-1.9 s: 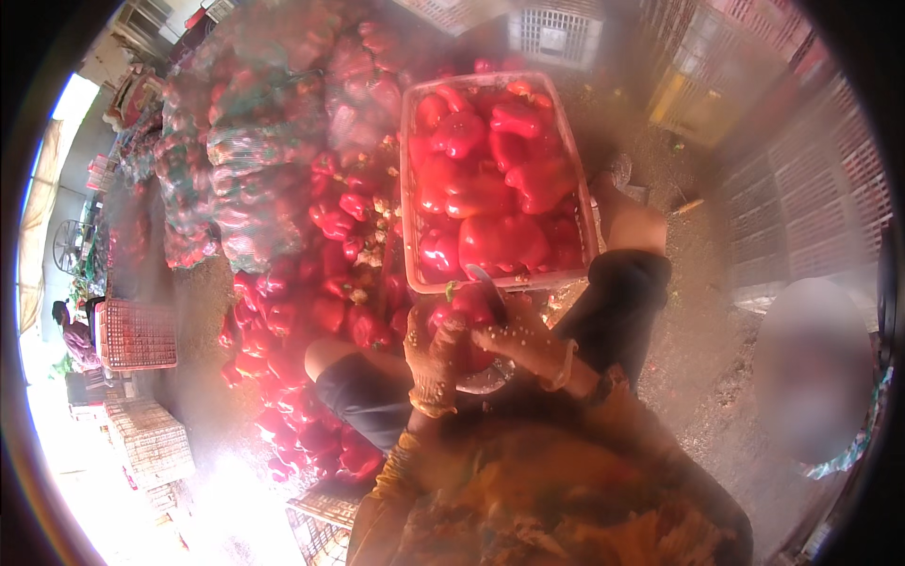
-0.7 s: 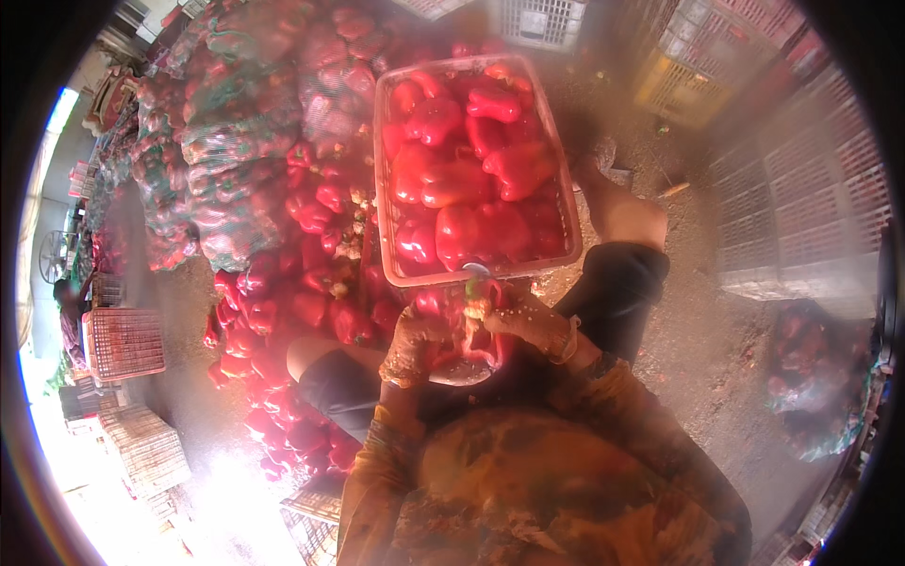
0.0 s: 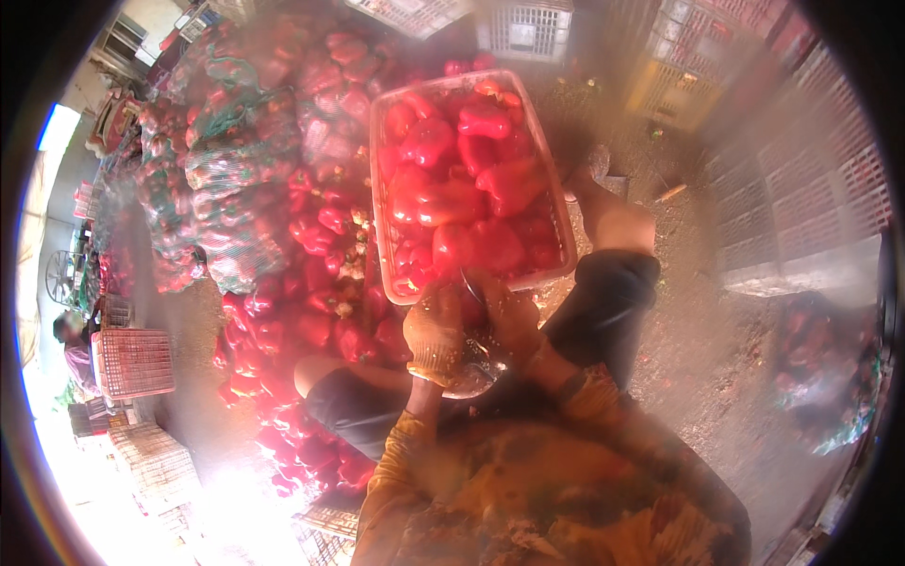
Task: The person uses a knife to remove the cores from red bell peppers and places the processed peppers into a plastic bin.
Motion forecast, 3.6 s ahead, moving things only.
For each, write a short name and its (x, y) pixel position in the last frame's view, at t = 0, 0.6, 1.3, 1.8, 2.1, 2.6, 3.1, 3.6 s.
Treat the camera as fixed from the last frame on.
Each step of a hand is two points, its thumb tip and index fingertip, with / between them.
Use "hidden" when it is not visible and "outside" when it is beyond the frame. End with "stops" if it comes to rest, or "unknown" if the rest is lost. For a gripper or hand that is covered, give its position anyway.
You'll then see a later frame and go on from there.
small knife: (474, 294) (515, 245) (522, 183) (565, 175) (562, 173) (551, 195) (492, 291) (462, 351)
red bell pepper: (470, 308) (475, 275) (434, 187) (457, 115) (456, 106) hidden hidden hidden
left hand: (449, 289)/(446, 284) (400, 329)/(402, 314) (373, 202)/(376, 194) (487, 120)/(471, 110) (490, 124)/(475, 103) (245, 398)/(240, 391) (364, 466)/(363, 492) (342, 453)/(351, 450)
right hand: (462, 323)/(477, 267) (499, 276)/(490, 270) (508, 199)/(499, 198) (547, 184)/(539, 183) (545, 177)/(540, 177) (547, 203)/(539, 198) (494, 291)/(491, 282) (472, 379)/(471, 374)

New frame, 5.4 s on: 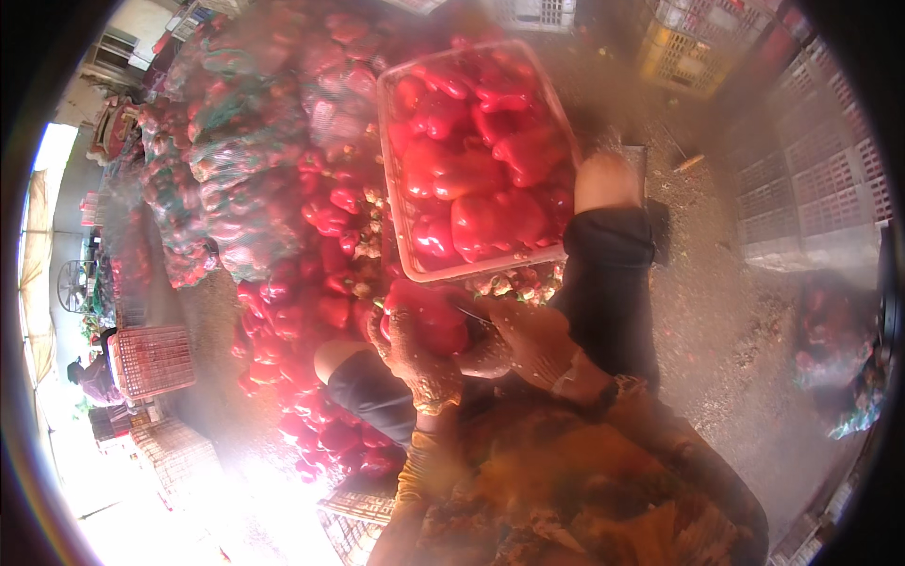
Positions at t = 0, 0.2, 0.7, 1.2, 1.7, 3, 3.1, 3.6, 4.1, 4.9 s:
small knife: (472, 316) (481, 303) (499, 280) (470, 327) hidden (494, 332) (495, 336) (505, 304) (514, 272) (488, 265)
red bell pepper: (426, 317) (435, 311) (427, 314) (436, 315) (445, 319) (440, 323) (413, 320) (469, 289) (487, 298) (473, 319)
left hand: (397, 310)/(400, 293) (404, 306)/(410, 287) (420, 318)/(392, 303) (418, 321)/(404, 304) (428, 316)/(401, 305) (422, 330)/(377, 312) (383, 331)/(351, 311) (481, 303)/(429, 257) (497, 314)/(472, 276) (435, 320)/(459, 296)
right hand: (474, 351)/(482, 311) (475, 334)/(476, 304) (499, 305)/(490, 309) (483, 340)/(487, 321) (492, 322)/(491, 312) (502, 361)/(505, 346) (513, 359)/(514, 340) (485, 333)/(471, 262) (498, 319)/(495, 270) (491, 312)/(479, 301)

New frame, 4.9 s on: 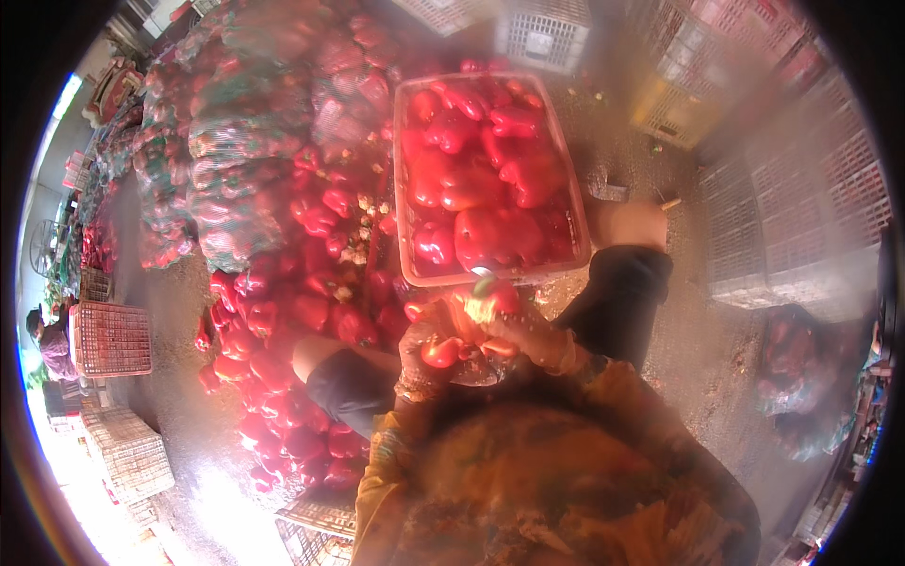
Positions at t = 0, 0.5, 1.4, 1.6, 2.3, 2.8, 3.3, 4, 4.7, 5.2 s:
small knife: (482, 275) (475, 310) (476, 311) (476, 311) hidden hidden hidden hidden hidden (462, 149)
red bell pepper: (464, 325) (454, 321) (479, 314) (469, 318) (480, 317) (493, 308) (482, 320) (480, 222) (459, 193) (462, 190)
left hand: (427, 324)/(449, 304) (465, 336)/(457, 309) (468, 325)/(470, 305) (452, 314)/(464, 301) (476, 333)/(469, 311) (417, 325)/(414, 316) (446, 329)/(440, 310) (451, 265)/(449, 253) (478, 235)/(470, 197) (487, 243)/(473, 197)
right hand: (482, 320)/(470, 310) (476, 337)/(470, 298) (482, 337)/(479, 299) (479, 339)/(472, 294) (486, 338)/(483, 311) (504, 310)/(496, 305) (502, 328)/(491, 305) (511, 203)/(498, 200) (500, 161)/(490, 132) (466, 159)/(467, 147)

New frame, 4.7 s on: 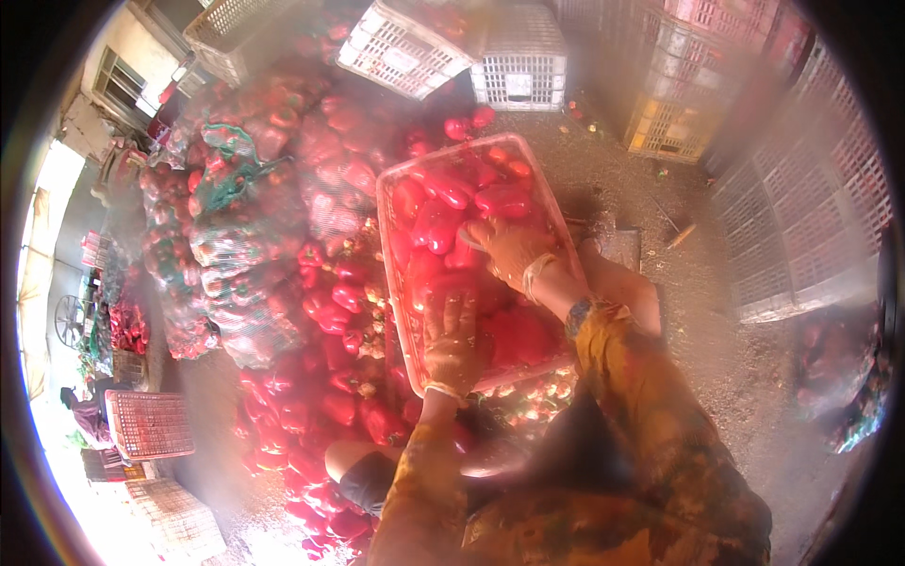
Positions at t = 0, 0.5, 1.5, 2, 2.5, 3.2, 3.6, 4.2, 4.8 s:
small knife: hidden (449, 238) (408, 314) (416, 300) (423, 287) (460, 382) (468, 429) (462, 412) (454, 390)
red bell pepper: (452, 294) (457, 294) (462, 284) stops
red bell pepper: hidden hidden hidden hidden hidden hidden (338, 471) (351, 454) (435, 442)
left hand: (480, 333)/(465, 296) (490, 340)/(468, 296) (349, 487)/(336, 476) (376, 529)/(367, 525) (378, 517)/(375, 515) (317, 452)/(294, 460) (346, 468)/(321, 473) (341, 493)/(321, 438) (422, 441)/(397, 407)
right hand: (489, 252)/(472, 222) (455, 251)/(454, 234) (419, 324)/(417, 308) (419, 264)/(435, 263) (423, 291)/(434, 281) (457, 395)/(456, 393) (471, 450)/(470, 452) (392, 446)/(389, 444) (457, 425)/(461, 413)

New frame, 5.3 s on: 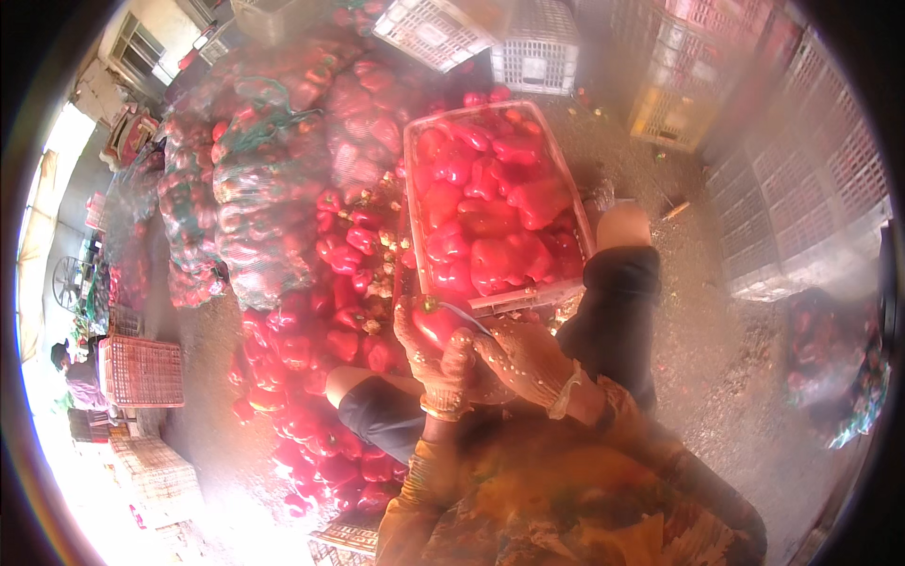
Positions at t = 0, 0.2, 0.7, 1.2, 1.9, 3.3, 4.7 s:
small knife: (465, 317) (479, 360) (485, 279) (498, 288) (454, 353) (537, 289) (604, 242)
red bell pepper: (444, 327) (431, 329) (477, 316) (502, 363) (489, 384) (480, 323) (550, 239)
left hand: (464, 331)/(403, 298) (432, 327)/(379, 304) (478, 318)/(460, 283) (468, 351)/(494, 326) (483, 361)/(479, 336) (436, 324)/(448, 304) (534, 256)/(517, 218)
right hand: (479, 349)/(473, 328) (483, 380)/(486, 372) (485, 331)/(478, 292) (519, 343)/(492, 308) (489, 353)/(472, 335) (530, 310)/(523, 289) (587, 250)/(585, 239)

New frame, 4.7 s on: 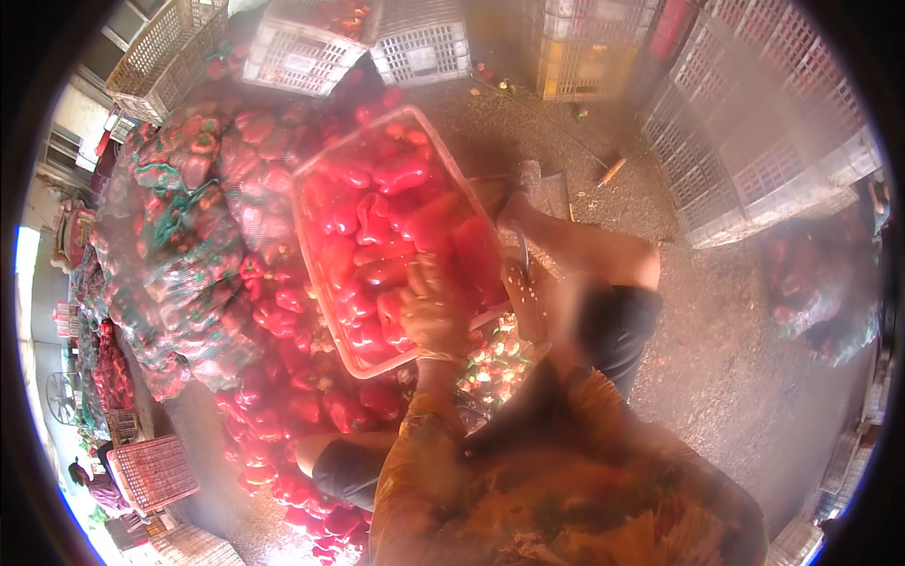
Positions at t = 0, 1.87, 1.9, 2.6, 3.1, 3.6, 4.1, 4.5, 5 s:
small knife: (523, 255) hidden hidden (412, 286) (407, 312) (402, 339) (400, 378) (442, 393) (405, 356)
large red bell pepper: hidden hidden hidden (379, 524) (321, 424) (414, 408) (381, 387) (360, 388) (394, 390)
left hand: (451, 288)/(420, 256) (392, 521)/(404, 520) (388, 518)/(403, 517) (393, 525)/(385, 522) (354, 475)/(283, 408) (373, 407)/(403, 362) (400, 386)/(346, 366) (334, 400)/(312, 379) (401, 401)/(365, 364)
right hand: (505, 270)/(501, 257) (495, 249)/(493, 238) (497, 251)/(495, 239) (425, 328)/(418, 312) (382, 392)/(370, 390) (407, 364)/(392, 347) (425, 412)/(417, 389) (458, 408)/(463, 397) (408, 408)/(393, 356)

